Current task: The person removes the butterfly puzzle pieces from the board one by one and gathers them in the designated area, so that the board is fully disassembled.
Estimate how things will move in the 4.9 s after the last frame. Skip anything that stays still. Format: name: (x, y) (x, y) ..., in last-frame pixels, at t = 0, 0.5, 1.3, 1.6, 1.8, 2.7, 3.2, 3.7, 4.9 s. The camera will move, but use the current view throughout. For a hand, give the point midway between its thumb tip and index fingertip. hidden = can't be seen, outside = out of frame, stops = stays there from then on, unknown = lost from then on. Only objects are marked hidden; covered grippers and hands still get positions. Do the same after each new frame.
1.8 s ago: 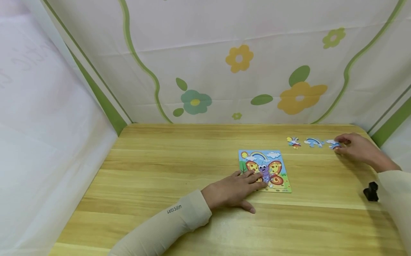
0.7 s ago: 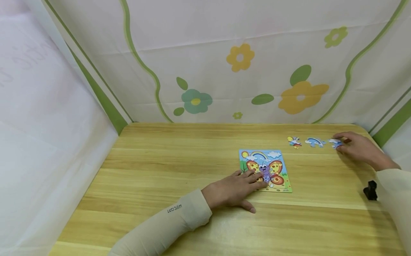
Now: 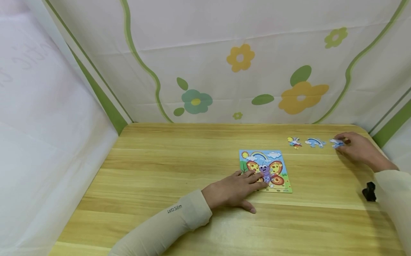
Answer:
right hand: (340, 143) (333, 140) (288, 148) (274, 154) (266, 159) (252, 170) stops

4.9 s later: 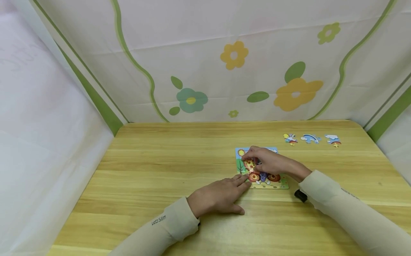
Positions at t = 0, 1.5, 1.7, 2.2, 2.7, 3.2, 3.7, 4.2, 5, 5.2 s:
wing and tree puzzle piece: (248, 164) (272, 154) (282, 151) (295, 151) stops
right hand: (249, 165) (274, 153) (284, 152) (299, 150) (300, 152) (300, 152) (302, 152) (303, 153) (302, 152) (300, 151)

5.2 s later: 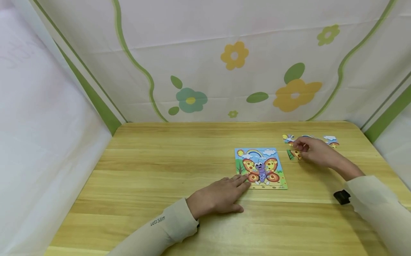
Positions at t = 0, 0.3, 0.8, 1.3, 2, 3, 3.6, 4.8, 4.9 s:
left hand: (248, 197) (251, 198) (257, 198) (257, 199) unknown
right hand: (299, 152) (293, 152) (282, 153) (267, 158) (261, 164) (259, 166) (258, 166) (259, 163) (259, 163)

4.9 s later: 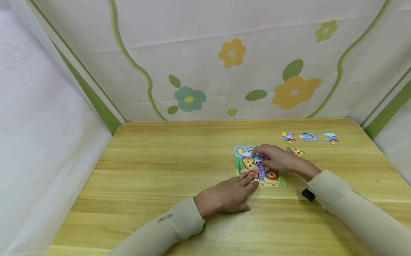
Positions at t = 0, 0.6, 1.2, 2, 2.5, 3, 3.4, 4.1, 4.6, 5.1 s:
purple butterfly face puzzle piece: (259, 163) (258, 162) (259, 161) (263, 163) (265, 163) (269, 163) (279, 161) (311, 152) (316, 152) (317, 152)
right hand: (258, 161) (258, 161) (258, 159) (262, 160) (264, 159) (268, 159) (279, 156) (314, 146) (317, 147) (319, 147)

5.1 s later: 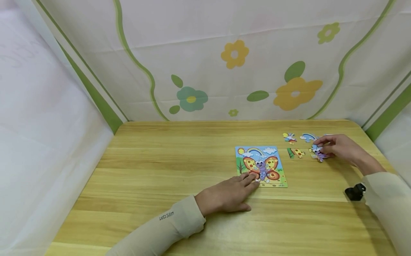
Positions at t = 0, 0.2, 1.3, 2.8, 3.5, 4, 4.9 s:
right hand: (320, 148) (320, 148) (320, 149) (314, 146) (286, 153) (275, 160) (272, 166)

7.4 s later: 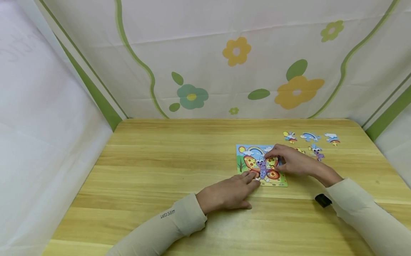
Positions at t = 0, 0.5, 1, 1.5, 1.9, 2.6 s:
spotted wing puzzle piece: (272, 162) (274, 160) (287, 153) (302, 152) (314, 150) (337, 152)
right hand: (271, 164) (274, 160) (288, 154) (302, 153) (316, 151) (340, 153)

